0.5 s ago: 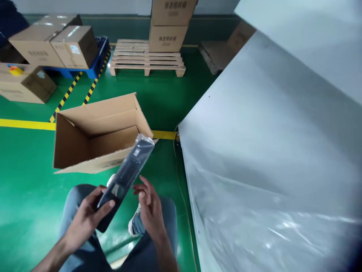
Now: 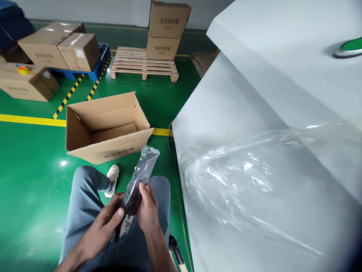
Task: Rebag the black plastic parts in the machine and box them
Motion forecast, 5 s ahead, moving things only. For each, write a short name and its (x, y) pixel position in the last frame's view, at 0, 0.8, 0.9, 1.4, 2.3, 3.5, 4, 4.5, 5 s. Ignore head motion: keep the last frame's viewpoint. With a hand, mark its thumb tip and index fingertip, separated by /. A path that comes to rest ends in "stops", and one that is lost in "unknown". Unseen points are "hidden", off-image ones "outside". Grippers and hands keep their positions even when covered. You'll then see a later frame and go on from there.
long black plastic part: (136, 192) (126, 229) (126, 230) (124, 227) (118, 193) (102, 185) (109, 182) (141, 199) (148, 200)
small clear plastic bag: (137, 189) (128, 226) (129, 226) (126, 224) (118, 190) (101, 183) (108, 177) (143, 195) (149, 197)
left hand: (124, 206)/(126, 196) (103, 232)/(111, 220) (102, 232)/(110, 221) (101, 228)/(108, 223) (103, 194)/(123, 204) (97, 185)/(110, 187) (118, 196)/(105, 194) (130, 227)/(120, 210) (121, 224)/(124, 218)
right hand: (140, 181)/(133, 176) (170, 184)/(164, 183) (170, 184)/(164, 182) (171, 185)/(164, 183) (115, 227)/(126, 216) (123, 232)/(119, 227) (131, 219)/(127, 213) (144, 211)/(140, 198) (151, 214)/(147, 198)

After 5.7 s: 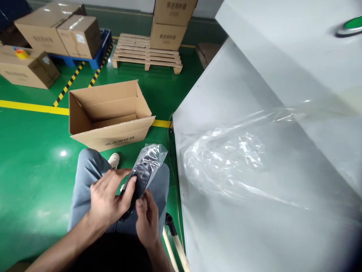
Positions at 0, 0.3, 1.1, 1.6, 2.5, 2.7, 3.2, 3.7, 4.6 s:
long black plastic part: (139, 184) (136, 185) (134, 195) (138, 195) (151, 178) (153, 175) (163, 174) (166, 174) (156, 175)
small clear plastic bag: (141, 180) (137, 181) (134, 192) (135, 192) (147, 175) (151, 172) (160, 170) (162, 170) (154, 170)
left hand: (132, 179)/(134, 174) (126, 174)/(128, 174) (126, 160)/(125, 159) (121, 154)/(121, 158) (133, 175)/(130, 181) (138, 187)/(132, 187) (138, 200)/(133, 200) (136, 196)/(136, 197) (127, 185)/(127, 188)
right hand: (138, 200)/(137, 187) (133, 201)/(138, 187) (139, 199)/(141, 187) (147, 189)/(143, 183) unknown

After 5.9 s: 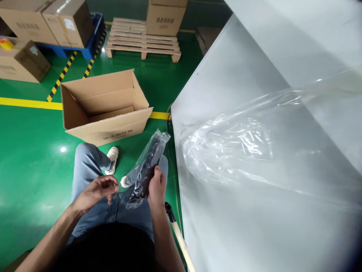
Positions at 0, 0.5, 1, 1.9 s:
long black plastic part: (148, 171) (143, 177) (143, 181) (142, 188)
small clear plastic bag: (147, 170) (141, 177) (134, 184) (129, 183)
left hand: (119, 186)/(116, 185) (120, 154)/(123, 163) (125, 156)/(126, 167) (117, 151)/(120, 159)
right hand: (157, 165)/(149, 171) (150, 168)/(142, 167) unknown

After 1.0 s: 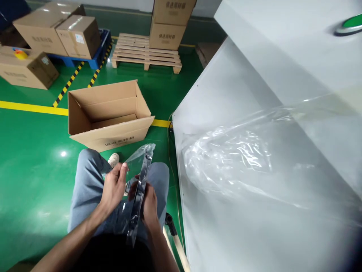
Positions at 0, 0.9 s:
long black plastic part: (143, 189) (142, 197)
left hand: (126, 163)/(126, 175) (119, 158)/(121, 166)

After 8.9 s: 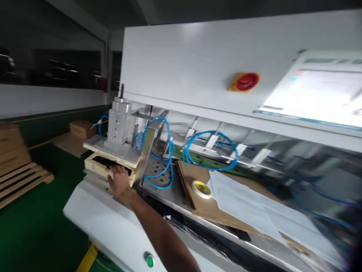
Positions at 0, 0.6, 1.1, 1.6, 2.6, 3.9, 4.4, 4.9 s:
long black plastic part: (110, 165) (121, 215) outside (167, 246) outside (196, 271) stops

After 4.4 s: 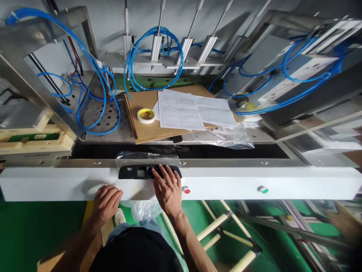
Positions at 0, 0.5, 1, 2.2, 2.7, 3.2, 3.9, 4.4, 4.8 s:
left hand: (119, 192)/(122, 192) (118, 178)/(116, 177) (118, 178)/(119, 180) (118, 182)/(117, 177) (125, 183)/(128, 184) (122, 180)/(124, 181) (121, 176)/(120, 177) (118, 170)/(119, 173) (139, 185)/(139, 169)
right hand: (156, 178)/(151, 166) (156, 177)/(151, 166) (156, 177)/(151, 168) (157, 179)/(152, 167) (151, 189)/(153, 170) (178, 186)/(170, 178) (183, 182)/(178, 180) (149, 184)/(149, 168) (137, 182)/(141, 165)

